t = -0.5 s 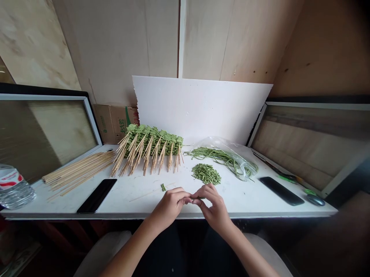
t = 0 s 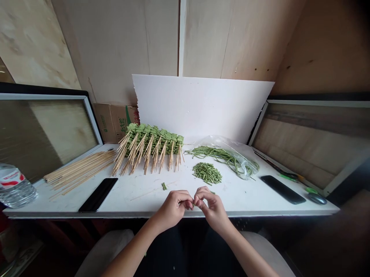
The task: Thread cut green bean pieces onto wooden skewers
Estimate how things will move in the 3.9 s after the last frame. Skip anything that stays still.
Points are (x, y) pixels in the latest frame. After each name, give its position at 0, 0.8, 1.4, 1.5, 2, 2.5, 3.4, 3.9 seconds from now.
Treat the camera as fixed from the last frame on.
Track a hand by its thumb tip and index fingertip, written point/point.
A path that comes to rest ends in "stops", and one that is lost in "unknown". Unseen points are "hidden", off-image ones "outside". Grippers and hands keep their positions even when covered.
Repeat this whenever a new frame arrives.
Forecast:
long green bean: (191, 202) (180, 195) (187, 195) (187, 197) (182, 198) (178, 193) (185, 198) (180, 200)
left hand: (189, 202)/(194, 212) (192, 194)/(192, 187) (191, 194)/(196, 199) (193, 197)/(197, 202) (194, 194)/(195, 202) (191, 192)/(193, 190) (194, 198)/(197, 198) (188, 197)/(193, 206)
right hand: (195, 199)/(195, 205) (197, 194)/(193, 190) (197, 196)/(197, 197) (197, 196)/(197, 198) (202, 190)/(199, 193) (205, 187)/(204, 187) (199, 196)/(199, 199) (202, 193)/(202, 196)

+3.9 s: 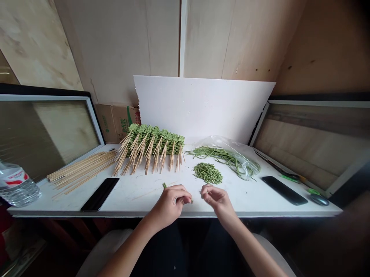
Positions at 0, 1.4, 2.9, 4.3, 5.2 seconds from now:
long green bean: (180, 199) (184, 196) (188, 196) (192, 199) (193, 208)
left hand: (189, 197)/(194, 205) (191, 195)/(195, 196) (191, 197)/(197, 193) (192, 199)/(196, 203) (192, 209)/(197, 219)
right hand: (202, 193)/(202, 196) (197, 197)/(196, 196) (195, 198)/(193, 195) (198, 198)/(199, 198) (199, 206)/(198, 210)

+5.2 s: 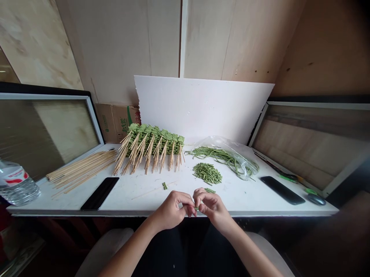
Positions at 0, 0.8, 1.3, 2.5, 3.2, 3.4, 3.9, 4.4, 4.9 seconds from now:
long green bean: (193, 207) (191, 202) (175, 188) (191, 196) (181, 187) (181, 187) (187, 196) (190, 196) (192, 200)
left hand: (192, 208)/(197, 218) (191, 200)/(196, 209) (183, 189)/(192, 190) (191, 197)/(195, 200) (184, 185)/(189, 192) (182, 185)/(187, 189) (192, 199)/(195, 187) (193, 198)/(194, 198) (193, 198)/(194, 202)
right hand: (199, 205)/(198, 209) (196, 198)/(196, 203) (212, 186)/(210, 186) (198, 194)/(196, 197) (209, 184)/(205, 185) (207, 188)/(206, 189) (196, 199)/(193, 193) (197, 199)/(194, 197) (197, 197)/(195, 200)

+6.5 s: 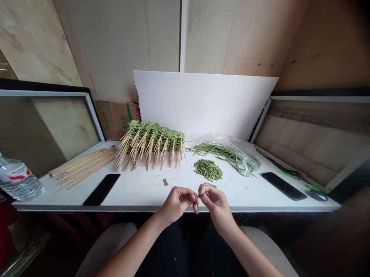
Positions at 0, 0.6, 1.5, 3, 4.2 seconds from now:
long green bean: (195, 197) (186, 192) (190, 189) (187, 192) hidden
left hand: (200, 196)/(198, 205) (188, 182)/(190, 190) (188, 182)/(189, 183) (191, 190)/(191, 194) (184, 181)/(184, 184)
right hand: (200, 191)/(199, 196) (211, 177)/(204, 181) (196, 191)/(196, 192) (200, 185)/(198, 191) (183, 187)/(182, 188)

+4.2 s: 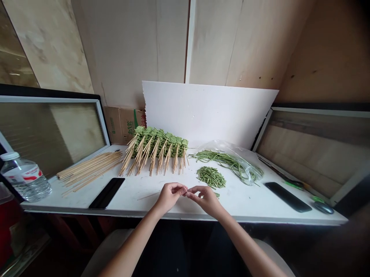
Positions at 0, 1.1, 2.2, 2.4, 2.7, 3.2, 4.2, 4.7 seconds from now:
wooden skewer with green bean pieces: (157, 193) (181, 179) (186, 183) (187, 183) (190, 186) (191, 185) (186, 181) (186, 178)
cut green bean piece: hidden (210, 177) (212, 179) (212, 179) (208, 181) (201, 183) (193, 179) (192, 175)
left hand: (188, 188)/(188, 191) (174, 181)/(174, 183) (178, 184)/(179, 187) (178, 184)/(179, 187) (182, 187)/(183, 189) (184, 187)/(186, 189) (178, 183)/(179, 185) (177, 181)/(178, 183)
right hand: (187, 193)/(186, 195) (215, 176)/(212, 176) (216, 177)/(213, 177) (217, 177)/(214, 177) (210, 180)/(207, 181) (204, 184)/(201, 183) (211, 188)/(212, 188) (222, 176)/(218, 173)

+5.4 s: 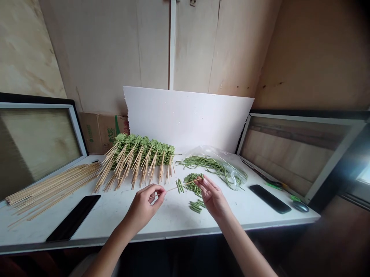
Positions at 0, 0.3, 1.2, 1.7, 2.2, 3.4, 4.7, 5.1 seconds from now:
cut green bean piece: (202, 178) (202, 178) (202, 182) (200, 182) (187, 187) stops
right hand: (204, 180)/(202, 176) (204, 179)/(200, 177) (203, 180)/(200, 181) (200, 182)/(197, 182) (191, 190)/(188, 187) (205, 182)/(202, 180) stops

